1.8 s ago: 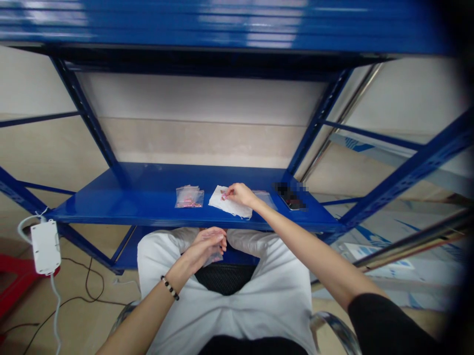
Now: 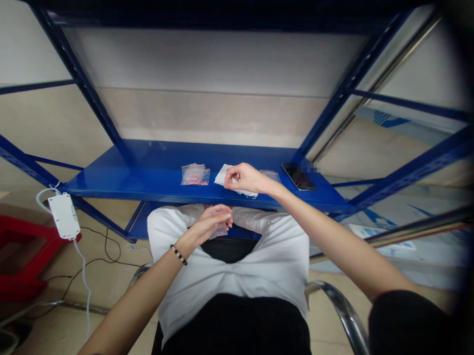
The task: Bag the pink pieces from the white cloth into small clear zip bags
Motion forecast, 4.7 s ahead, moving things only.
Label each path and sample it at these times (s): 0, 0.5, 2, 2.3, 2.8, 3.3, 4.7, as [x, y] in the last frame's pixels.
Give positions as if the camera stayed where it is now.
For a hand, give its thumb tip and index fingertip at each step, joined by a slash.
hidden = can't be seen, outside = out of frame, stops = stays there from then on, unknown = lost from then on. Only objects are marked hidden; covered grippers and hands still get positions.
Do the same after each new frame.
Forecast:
small clear zip bag: [219, 229] [220, 228] [219, 224] [220, 227] [226, 238] [229, 237] [225, 235]
small pink piece: [228, 180] [218, 210] hidden hidden hidden hidden hidden
small pink piece: hidden hidden [230, 172] [240, 173] [244, 219] [238, 219] hidden
left hand: [231, 215]/[232, 213] [233, 219]/[231, 219] [223, 205]/[230, 207] [224, 207]/[231, 209] [242, 227]/[242, 226] [247, 235]/[245, 231] [241, 223]/[242, 224]
right hand: [228, 185]/[227, 187] [222, 213]/[221, 217] [235, 174]/[234, 175] [241, 174]/[239, 176] [243, 219]/[243, 220] [240, 220]/[236, 225] [242, 173]/[237, 172]

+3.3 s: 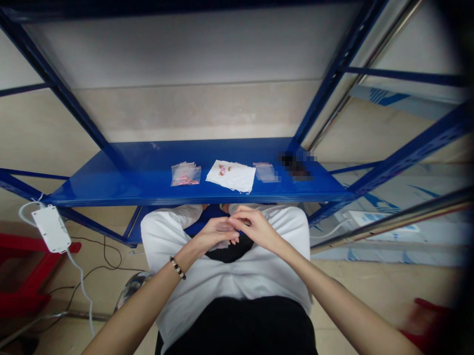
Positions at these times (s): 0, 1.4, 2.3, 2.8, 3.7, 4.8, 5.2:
small clear zip bag: [221, 240] [217, 238] [225, 236] [227, 244] [227, 228] [230, 221] [227, 226]
small pink piece: hidden [229, 167] [225, 231] hidden hidden hidden hidden
left hand: [240, 237]/[239, 232] [233, 224]/[235, 224] [241, 243]/[236, 239] [240, 242]/[236, 222] [224, 214]/[223, 216] stops
right hand: [232, 221]/[229, 226] [234, 169]/[229, 169] [226, 230]/[224, 232] [230, 229]/[231, 230] [235, 219]/[235, 217] stops

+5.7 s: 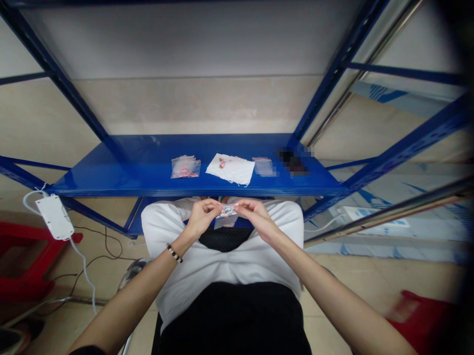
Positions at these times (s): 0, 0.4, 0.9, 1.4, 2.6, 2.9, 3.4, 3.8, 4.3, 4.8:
left hand: [225, 206]/[224, 207] [227, 209]/[227, 210] [229, 211]/[228, 212] [229, 210]/[229, 212] [226, 208]/[225, 209] [227, 208]/[225, 209] [225, 208]/[224, 208] [219, 201]/[218, 203] [225, 206]/[224, 208] [231, 210]/[233, 211]

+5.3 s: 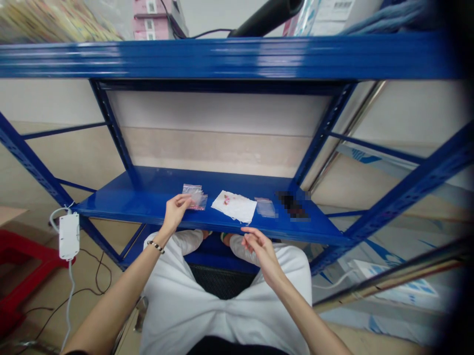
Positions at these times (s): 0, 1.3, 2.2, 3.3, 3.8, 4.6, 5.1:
small clear zip bag: [266, 208] [264, 206] [231, 238] [229, 246] [229, 246] [227, 246] [230, 250]
left hand: [192, 199]/[191, 196] [223, 264]/[213, 279] [221, 232]/[227, 241] [224, 248]/[223, 248] [221, 247]/[222, 247] [224, 258]/[224, 263] [229, 262]/[233, 240]
right hand: [246, 233]/[242, 229] [263, 214]/[266, 214] [245, 233]/[246, 238] [236, 243]/[237, 240] [234, 250]/[234, 252] [232, 256]/[229, 240] [230, 253]/[227, 244]

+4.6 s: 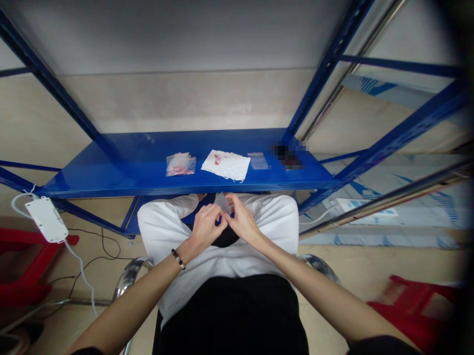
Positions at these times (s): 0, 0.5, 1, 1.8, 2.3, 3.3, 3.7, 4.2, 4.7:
small clear zip bag: [223, 204] [226, 207] [226, 211] [219, 207] [219, 210] [217, 209] [215, 208] [208, 214] [208, 216]
left hand: [221, 216]/[221, 220] [226, 218]/[229, 198] [219, 214]/[226, 199] [215, 211]/[222, 195] [216, 210]/[220, 199] [220, 215]/[221, 206] [221, 209]/[218, 207] [206, 188]/[214, 198] [213, 195]/[216, 198]
right hand: [229, 212]/[225, 199] [226, 210]/[223, 203] [220, 213]/[223, 202] [216, 218]/[213, 218] [217, 221]/[216, 221] [219, 212]/[214, 208] [230, 202]/[219, 203] [234, 155]/[230, 154] [220, 160]/[218, 160]

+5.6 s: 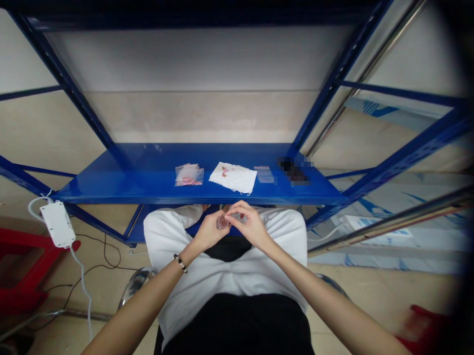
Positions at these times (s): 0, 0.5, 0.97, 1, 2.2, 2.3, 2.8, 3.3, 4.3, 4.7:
small clear zip bag: [221, 223] [216, 232] [206, 217] [207, 216] [220, 239] [220, 238] [215, 229] [217, 225] [218, 237] [218, 233]
small pink piece: hidden hidden [233, 166] [233, 166] [223, 216] hidden hidden hidden hidden hidden
small pink piece: hidden hidden hidden hidden hidden hidden hidden [225, 171] [222, 219] hidden
left hand: [231, 225]/[229, 224] [228, 214]/[225, 216] [204, 196]/[211, 196] [203, 196]/[211, 196] [233, 228]/[234, 229] [231, 225]/[233, 226] [228, 214]/[227, 212] [218, 205]/[218, 205] [234, 228]/[233, 229] [227, 216]/[229, 218]
right hand: [227, 216]/[227, 217] [243, 192]/[239, 193] [236, 168]/[233, 168] [236, 168]/[233, 168] [226, 216]/[222, 220] [227, 212]/[222, 217] [238, 163]/[232, 163] [229, 170]/[228, 169] [225, 218]/[224, 221] [232, 198]/[228, 198]

